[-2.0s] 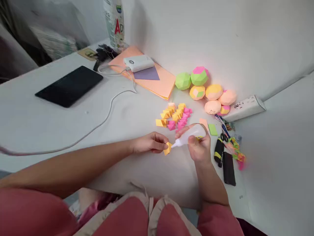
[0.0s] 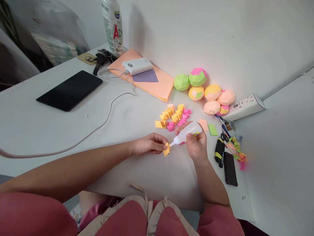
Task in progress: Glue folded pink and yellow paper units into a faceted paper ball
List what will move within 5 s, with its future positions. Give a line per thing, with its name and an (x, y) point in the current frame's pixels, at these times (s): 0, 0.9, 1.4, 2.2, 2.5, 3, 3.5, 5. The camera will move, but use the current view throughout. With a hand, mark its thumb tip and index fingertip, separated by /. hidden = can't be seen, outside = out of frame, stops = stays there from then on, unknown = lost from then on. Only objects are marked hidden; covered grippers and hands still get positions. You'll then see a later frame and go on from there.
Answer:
white glue bottle: (187, 133) (187, 133) (187, 132) (195, 135) (197, 133) (194, 134) (192, 134) (186, 136)
right hand: (188, 134)/(186, 128) (188, 130)/(186, 126) (189, 129)/(186, 127) (194, 138)/(200, 126) (203, 130)/(203, 126) (204, 120)/(205, 126) (205, 114)/(199, 127) (201, 113)/(194, 130)

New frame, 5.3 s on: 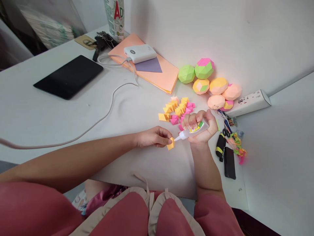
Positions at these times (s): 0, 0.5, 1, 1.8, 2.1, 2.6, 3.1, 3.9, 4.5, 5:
right hand: (212, 106)/(201, 124) (210, 107)/(201, 124) (209, 107)/(202, 124) (205, 106)/(200, 121) (204, 106)/(199, 121) (201, 106)/(198, 122) (200, 106)/(196, 122) (199, 107)/(195, 122) (204, 108)/(199, 120) (201, 109)/(197, 121)

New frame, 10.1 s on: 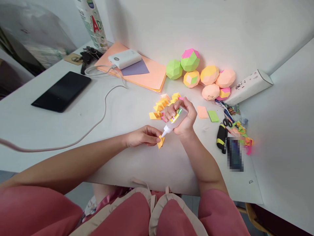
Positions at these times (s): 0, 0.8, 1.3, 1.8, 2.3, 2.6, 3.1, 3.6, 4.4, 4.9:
white glue bottle: (175, 121) (174, 122) (174, 121) (177, 118) (199, 111) (197, 118) (191, 114) stops
folded yellow paper unit: (160, 142) (159, 140) (159, 141) (160, 138) (160, 137) (160, 138) (161, 138) (163, 138) (162, 136) (161, 135)
folded pink paper unit: hidden hidden hidden hidden (174, 131) (174, 131) (173, 130) (166, 130) (165, 129) (163, 131)
left hand: (161, 141)/(160, 146) (162, 139)/(160, 143) (162, 139)/(159, 143) (161, 137)/(161, 141) (160, 138)/(159, 139) (161, 137)/(157, 140) (163, 133)/(159, 141) (162, 134)/(162, 141) (163, 132)/(162, 138) (163, 132)/(161, 138)
right hand: (185, 95)/(179, 110) (185, 96)/(179, 113) (188, 95)/(180, 113) (186, 93)/(180, 107) (212, 103)/(205, 107) (198, 121)/(204, 125) (178, 130)/(179, 132) (172, 129)/(171, 132) (172, 129)/(171, 132) (170, 130)/(170, 135)

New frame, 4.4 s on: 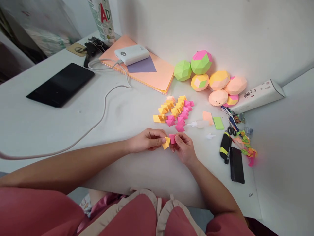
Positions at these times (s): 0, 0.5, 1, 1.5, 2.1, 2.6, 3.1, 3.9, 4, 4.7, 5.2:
folded yellow paper unit: (166, 143) (165, 142) (165, 143) (166, 145) (166, 144) (165, 145) (166, 144) (163, 138) (163, 138) (166, 139) (162, 135)
folded pink paper unit: (172, 139) (170, 141) (169, 141) (170, 142) (170, 143) (169, 143) (169, 145) (168, 147) (167, 149) (172, 149) (167, 148)
left hand: (167, 140)/(166, 145) (168, 139)/(164, 145) (168, 139)/(163, 145) (168, 141)/(167, 146) (169, 144)/(168, 146) (168, 145)/(165, 148) (169, 144)/(165, 145) (170, 145)/(169, 144) (169, 143)/(167, 145) (170, 149)/(171, 144) (169, 145)/(165, 144)
right hand: (177, 136)/(175, 139) (174, 137)/(173, 142) (173, 138)/(173, 142) (172, 138)/(172, 142) (170, 142)/(169, 145) (170, 142)/(169, 145) (171, 142)/(170, 146) (171, 143)/(171, 144) (172, 143)/(171, 146) (174, 142)/(174, 144) (200, 128)/(197, 117)

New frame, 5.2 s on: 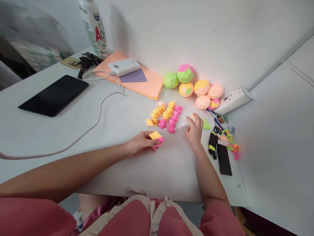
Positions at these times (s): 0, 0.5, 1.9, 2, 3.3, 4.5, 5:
white glue bottle: (188, 123) (189, 126) (175, 133) (174, 133) (185, 131) stops
left hand: (161, 143)/(157, 144) (160, 141)/(156, 141) (159, 139)/(155, 140) (159, 139)/(156, 140) (157, 134)/(155, 141) (158, 134)/(153, 139) (158, 134)/(152, 140)
right hand: (189, 128)/(185, 119) (189, 129)/(189, 120) (173, 140)/(181, 127) (172, 140)/(181, 127) (171, 136)/(180, 126) (168, 135)/(179, 127) (171, 134)/(178, 125)

